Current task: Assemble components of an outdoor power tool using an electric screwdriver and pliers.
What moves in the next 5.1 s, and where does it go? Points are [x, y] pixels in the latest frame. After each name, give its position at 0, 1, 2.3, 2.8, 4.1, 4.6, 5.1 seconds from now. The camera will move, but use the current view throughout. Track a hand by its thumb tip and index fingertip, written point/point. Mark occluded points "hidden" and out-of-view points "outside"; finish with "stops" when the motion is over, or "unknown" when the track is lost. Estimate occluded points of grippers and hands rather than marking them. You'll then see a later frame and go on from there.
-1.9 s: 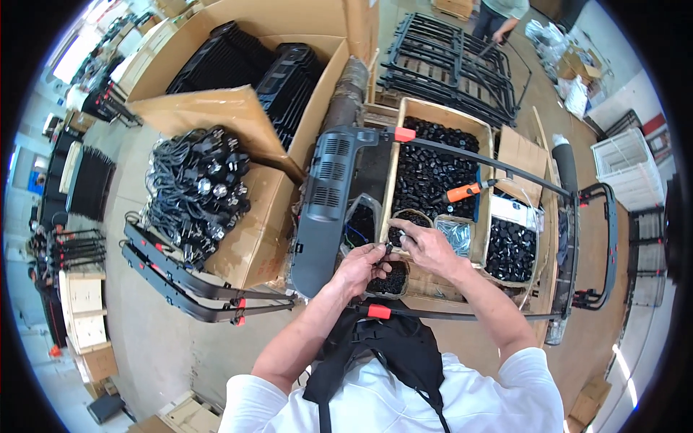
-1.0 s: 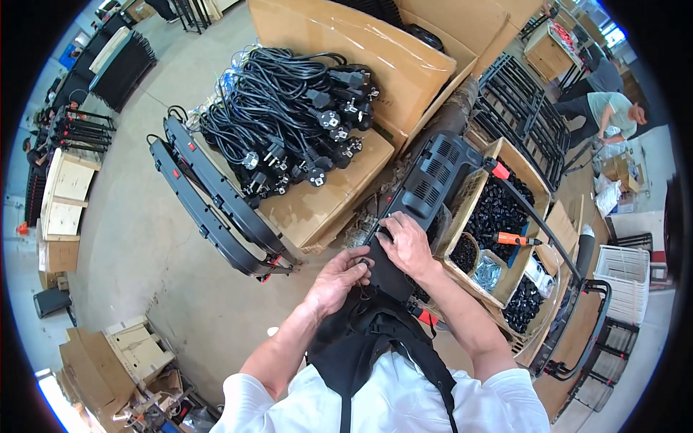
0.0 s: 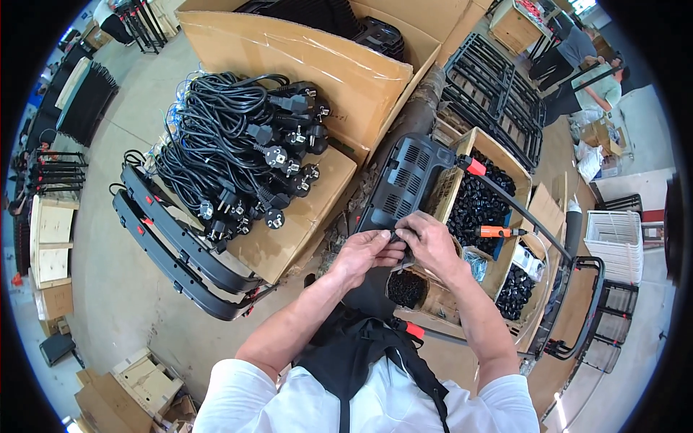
orange powered screwdriver: [495, 232] [495, 232] [491, 230] [487, 225] [497, 218] [461, 165] [446, 153]
small black plastic clip: [394, 235] [421, 172] hidden hidden hidden hidden hidden
left hand: [388, 233]/[397, 239] [412, 239]/[418, 242] [435, 245]/[437, 253] [453, 246]/[453, 247] [422, 189]/[435, 190] [426, 221]/[437, 225] [420, 221]/[431, 224]
right hand: [402, 234]/[400, 226] [415, 176]/[416, 167] [481, 232]/[483, 231] [469, 223]/[479, 220] [484, 217]/[495, 198] [443, 167]/[457, 149] [428, 156]/[440, 138]

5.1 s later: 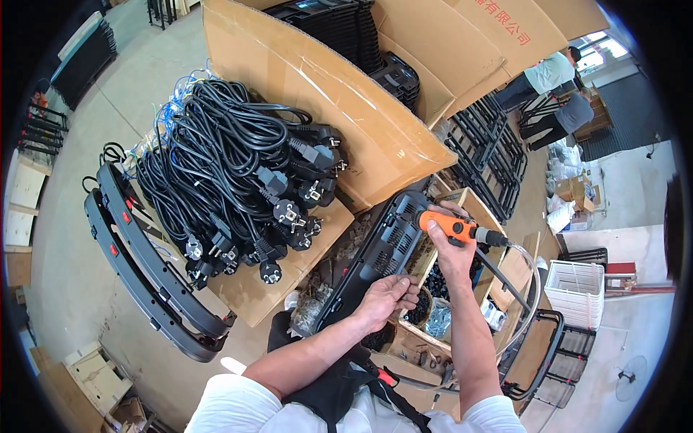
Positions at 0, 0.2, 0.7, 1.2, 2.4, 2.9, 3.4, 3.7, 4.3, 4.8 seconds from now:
orange powered screwdriver: [449, 226] [447, 220] [439, 207] [459, 274] [437, 235] [438, 252] [428, 329] [413, 326] [390, 313] [412, 329]
handful of small black screws: hidden hidden hidden [388, 267] hidden hidden [363, 316] [365, 331] hidden hidden
left hand: [406, 279]/[415, 282] [404, 280]/[413, 282] [399, 280]/[407, 283] [380, 250]/[390, 251] [389, 292]/[399, 292] [363, 298]/[376, 301] [354, 297]/[368, 297] [359, 315]/[375, 318] [360, 331]/[371, 330] [352, 327]/[362, 328]
right hand: [430, 224]/[444, 205] [426, 220]/[439, 201] [419, 211]/[425, 195] [441, 275]/[455, 247] [416, 236]/[427, 216] [419, 257]/[431, 231] [409, 334]/[424, 305] [393, 329]/[408, 302] [369, 317]/[375, 298] [390, 333]/[402, 304]

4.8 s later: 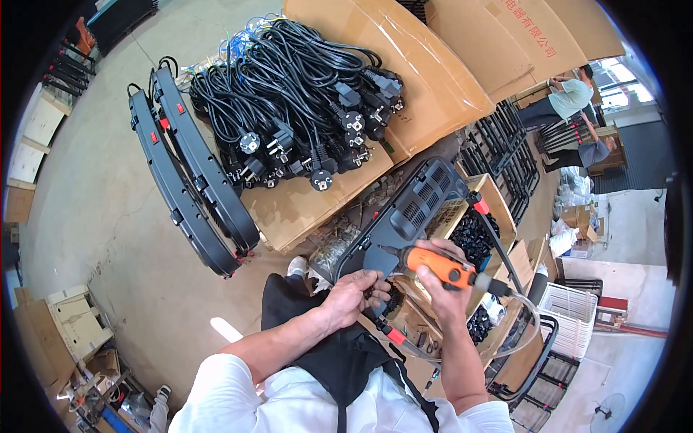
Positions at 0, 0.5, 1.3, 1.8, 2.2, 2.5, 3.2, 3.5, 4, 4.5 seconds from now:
orange powered screwdriver: [441, 267] [444, 294] [423, 287] [412, 273] [400, 270] [451, 304] [423, 392] [406, 332] [411, 322] [411, 322]
black tubular frame with vented plastic panel: [404, 220] [404, 220] [404, 220] [404, 220] [404, 220] [404, 220] [404, 220] [404, 220] [392, 219] [384, 207]
left hand: [374, 272]/[383, 276] [369, 260]/[378, 266] [362, 258]/[371, 255] [358, 260]/[367, 260] [364, 275]/[375, 275] [378, 278]/[389, 280] [430, 307]/[427, 298] [407, 337]/[385, 330] [409, 328]/[394, 322] [387, 323]/[387, 327]
right hand: [419, 269]/[433, 243] [422, 298]/[438, 269] [402, 290]/[415, 263] [391, 277]/[400, 252] [377, 274]/[383, 251] [432, 310]/[453, 285] [416, 387]/[417, 384] [406, 335]/[400, 331] [484, 288]/[484, 281] [504, 224]/[504, 235]

